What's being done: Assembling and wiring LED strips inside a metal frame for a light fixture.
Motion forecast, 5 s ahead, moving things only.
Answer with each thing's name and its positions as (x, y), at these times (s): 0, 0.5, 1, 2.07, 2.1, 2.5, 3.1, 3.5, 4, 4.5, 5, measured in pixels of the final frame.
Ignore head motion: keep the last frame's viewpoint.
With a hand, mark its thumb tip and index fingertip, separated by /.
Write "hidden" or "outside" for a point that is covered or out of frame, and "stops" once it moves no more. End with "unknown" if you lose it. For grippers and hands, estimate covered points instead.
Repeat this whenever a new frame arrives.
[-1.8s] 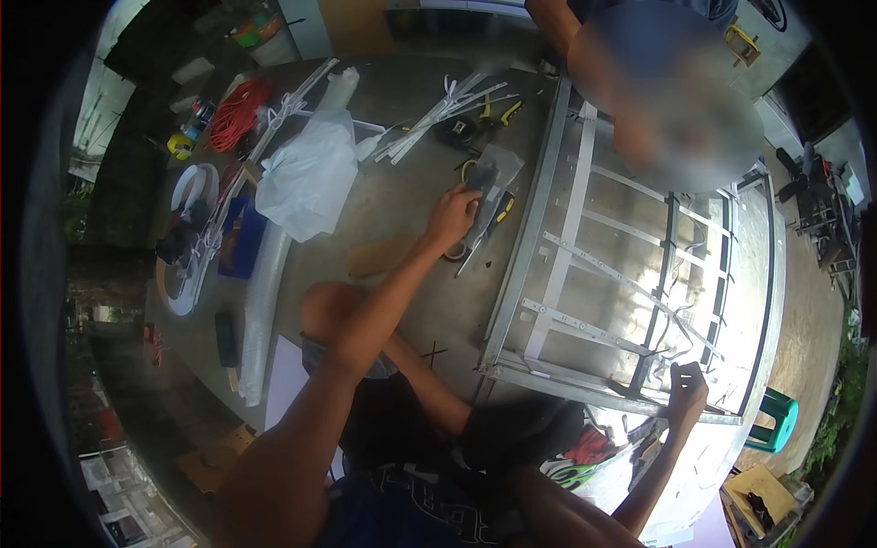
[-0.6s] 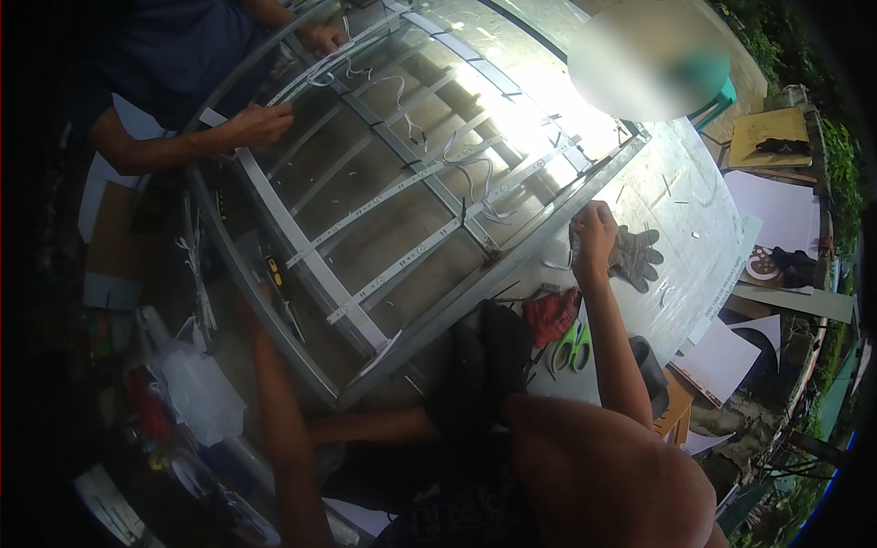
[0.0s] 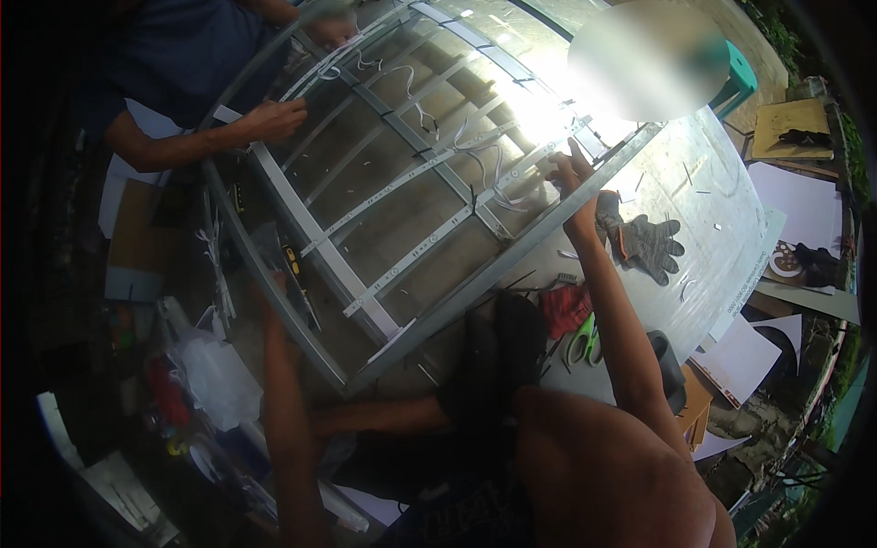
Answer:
clear plastic bag of cable ties: (267, 247) (249, 250) (262, 250) (268, 273) (268, 273) (268, 273) (268, 273) (268, 273) (268, 273) hidden hidden
black cable tie: hidden hidden hidden hidden hidden hidden (438, 176) (464, 171) (493, 166) (519, 161) (520, 163)
white LED strip: (463, 214) (463, 214) (463, 214) (463, 214) (463, 214) (463, 214) (463, 214) (472, 210) (483, 206) stops
left hand: (280, 267)/(276, 269) (269, 272)/(266, 273) (268, 259)/(259, 256) (264, 288)/(264, 281) (263, 290)/(262, 281) (236, 299)/(230, 293) (480, 131)/(479, 132) (544, 126)/(540, 130) (563, 141)/(546, 135) (557, 133)/(549, 144) (555, 134)/(550, 146)
right hand: (555, 163)/(563, 145) (549, 151)/(561, 136) (554, 152)/(560, 137) (562, 154)/(568, 138) (561, 153)/(567, 138) (563, 152)/(568, 134) (550, 160)/(560, 141) (550, 166)/(565, 143) (540, 177)/(560, 149) (541, 190)/(559, 156) (605, 177)/(597, 171)

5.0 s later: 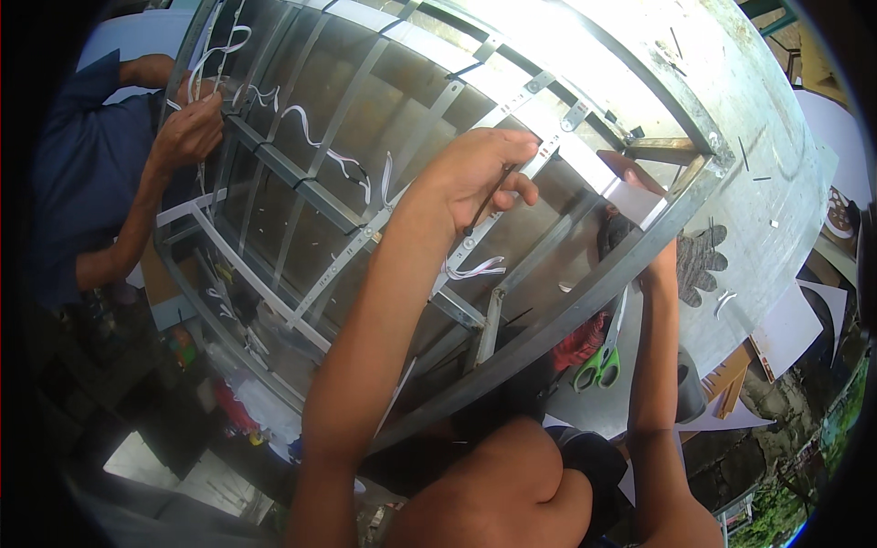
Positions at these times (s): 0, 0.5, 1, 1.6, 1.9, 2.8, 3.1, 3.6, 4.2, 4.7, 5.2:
black cable tie: (491, 196) (487, 192) (491, 189) (487, 181) (508, 163) (576, 111) (588, 112) (582, 130) (584, 133) (590, 121) hidden
left hand: (538, 144)/(538, 150) (534, 147)/(535, 149) (537, 145)/(539, 149) (540, 144)/(543, 151) (529, 148)/(530, 147) (565, 130)/(571, 108) (564, 129)/(580, 107) (560, 142)/(572, 123) (562, 144)/(573, 128) (578, 151)/(578, 147) (574, 144)/(584, 135)
right hand: (624, 186)/(615, 166) (589, 136)/(567, 130) (588, 133)/(563, 133) (567, 133)/(552, 135) (580, 133)/(569, 138) (603, 134)/(589, 135) (593, 138)/(583, 130) (595, 138)/(582, 129) (608, 152)/(601, 120) (610, 144)/(598, 124) (598, 139)/(590, 124)

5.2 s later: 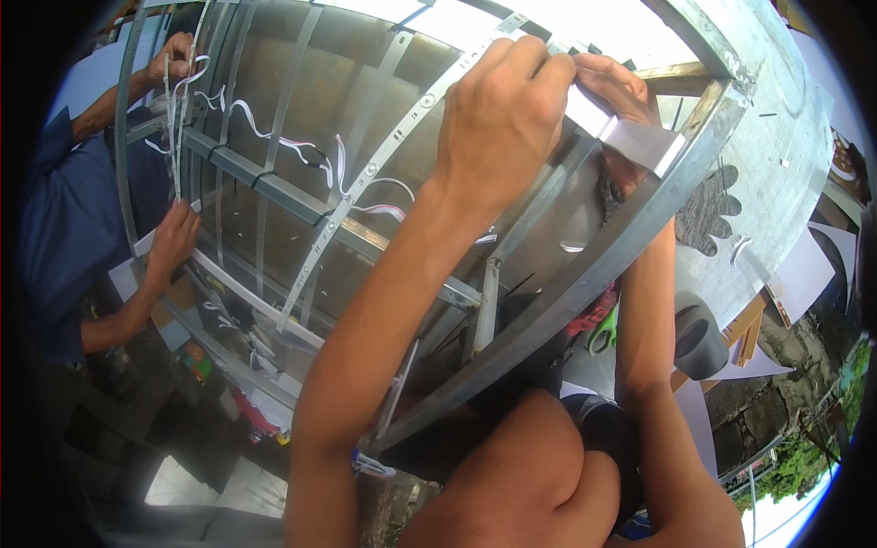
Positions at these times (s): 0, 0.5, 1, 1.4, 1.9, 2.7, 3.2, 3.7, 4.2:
black cable tie: hidden hidden hidden hidden hidden (564, 63) (586, 60) (578, 66) (572, 70)
left hand: (555, 84)/(566, 71) (561, 76)/(570, 66) (571, 53)/(577, 48) (575, 45)/(575, 41) (574, 40)/(575, 34) (580, 41)/(582, 40) (585, 43)/(593, 51) (609, 66)/(605, 54) (503, 132)/(490, 120)
right hand: (583, 76)/(571, 61) (578, 77)/(571, 56) (573, 71)/(568, 53) (568, 70)/(564, 47) (565, 66)/(571, 39) (568, 72)/(564, 50) (570, 66)/(568, 51) (582, 82)/(571, 75) (572, 71)/(572, 64)

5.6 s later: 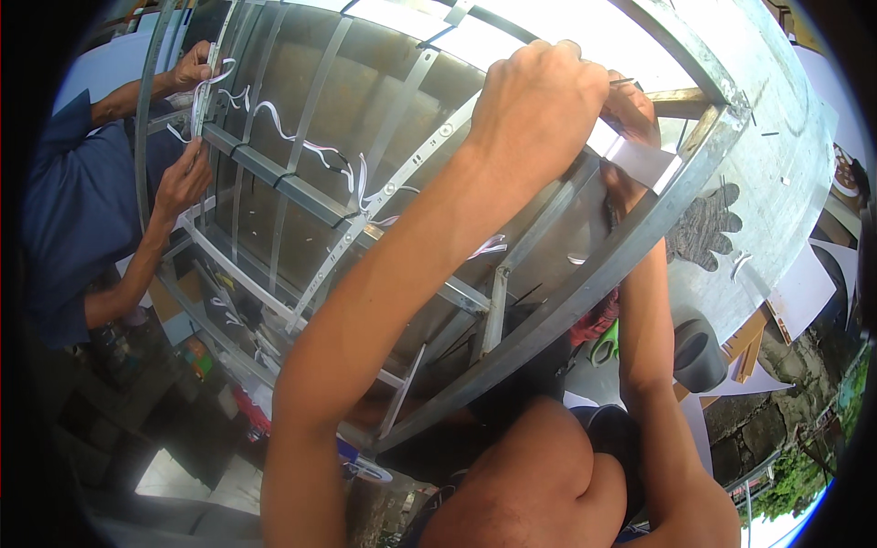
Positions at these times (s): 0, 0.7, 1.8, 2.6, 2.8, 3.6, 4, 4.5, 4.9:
black cable tie: (619, 82) (619, 83) (604, 83) (592, 74) (592, 74) (592, 74) hidden hidden hidden
white LED strip: (363, 219) (363, 219) (363, 219) (363, 219) (363, 219) (363, 219) (352, 215) (386, 182) (373, 169)
left hand: (580, 94)/(569, 89) (592, 82)/(596, 69) (589, 91)/(597, 74) (225, 391)/(210, 380) (278, 394)/(271, 386) (339, 378)/(333, 368) (297, 364)/(282, 349) (336, 282)/(333, 274) (330, 280)/(323, 271)
right hand: (604, 87)/(596, 103) (593, 92)/(585, 77) (590, 87)/(572, 82) (610, 204)/(616, 176) (573, 261)/(582, 237) (570, 282)/(567, 277) (503, 174)/(479, 146) (445, 116)/(438, 106) (421, 96)/(409, 86)

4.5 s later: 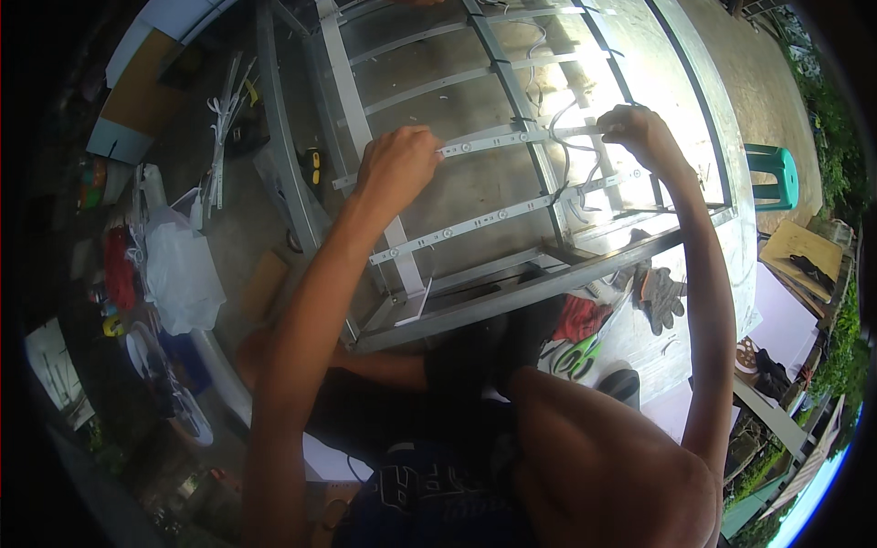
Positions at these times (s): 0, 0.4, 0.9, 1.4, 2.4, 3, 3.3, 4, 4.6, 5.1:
clear plastic bag of cable ties: (274, 178) (274, 178) (274, 178) (274, 178) (274, 178) (274, 178) (274, 178) (274, 178) (291, 187) (288, 180)
white LED strip: (510, 138) (507, 124) (511, 129) (514, 131) (513, 121) (510, 128) (508, 127) (517, 115) (523, 129) (507, 142)
left hand: (441, 158)/(436, 152) (431, 153)/(427, 144) (428, 163)/(422, 152) (424, 168)/(421, 153) (420, 164)/(417, 147) (424, 169)/(423, 151) (412, 163)/(410, 137) (329, 302)/(324, 296) (297, 190)/(294, 194) (289, 191)/(281, 189)
right hand: (610, 136)/(605, 129) (597, 117)/(593, 107) (608, 126)/(599, 97) (644, 116)/(652, 105) (639, 107)/(646, 98) (639, 110)/(642, 107) (635, 106)/(641, 104) (653, 104)/(660, 98) (655, 120)/(659, 102) (603, 117)/(602, 95)

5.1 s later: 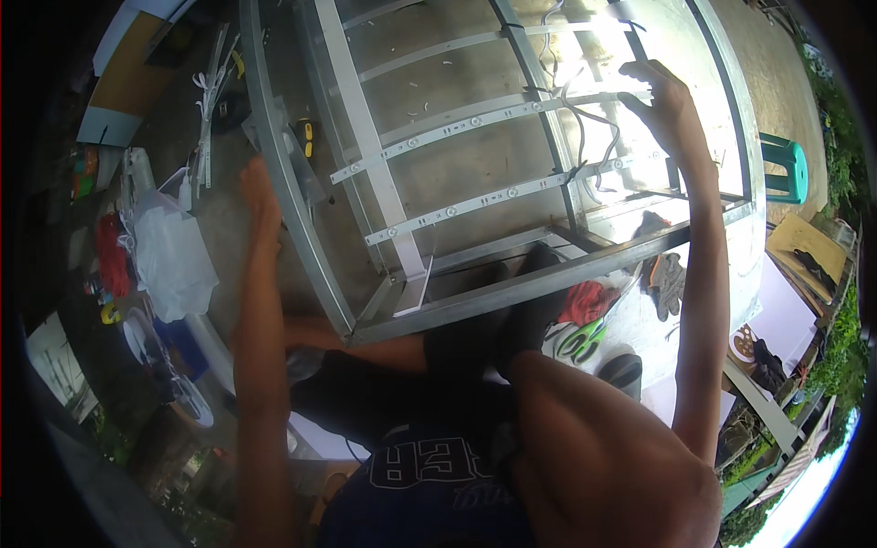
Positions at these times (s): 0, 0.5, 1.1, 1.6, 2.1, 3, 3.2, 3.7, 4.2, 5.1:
clear plastic bag of cable ties: (281, 151) (263, 146) (260, 154) (289, 143) (307, 142) stops
black cable tie: hidden hidden hidden hidden (229, 196) (509, 148) (511, 154) (517, 147) (523, 147) (541, 97)
white LED strip: (521, 111) (519, 105) (520, 95) (520, 91) (513, 102) (507, 108) (510, 107) (511, 111) (511, 112) (526, 105)
left hand: (283, 161)/(274, 159) (261, 162)/(266, 166) (255, 168)/(251, 181) (271, 173)/(270, 175) (213, 193)/(221, 193) (512, 130)/(516, 137) (522, 121)/(526, 126) (527, 115)/(531, 115) (519, 133)/(528, 126) (538, 110)/(541, 99)
right hand: (628, 92)/(627, 68) (566, 111)/(561, 93) (558, 93)/(559, 85) (554, 90)/(557, 79) (567, 96)/(565, 86) (553, 97)/(551, 67) (556, 96)/(554, 67) (552, 103)/(544, 82) (552, 107)/(547, 92) (560, 82)/(558, 77)

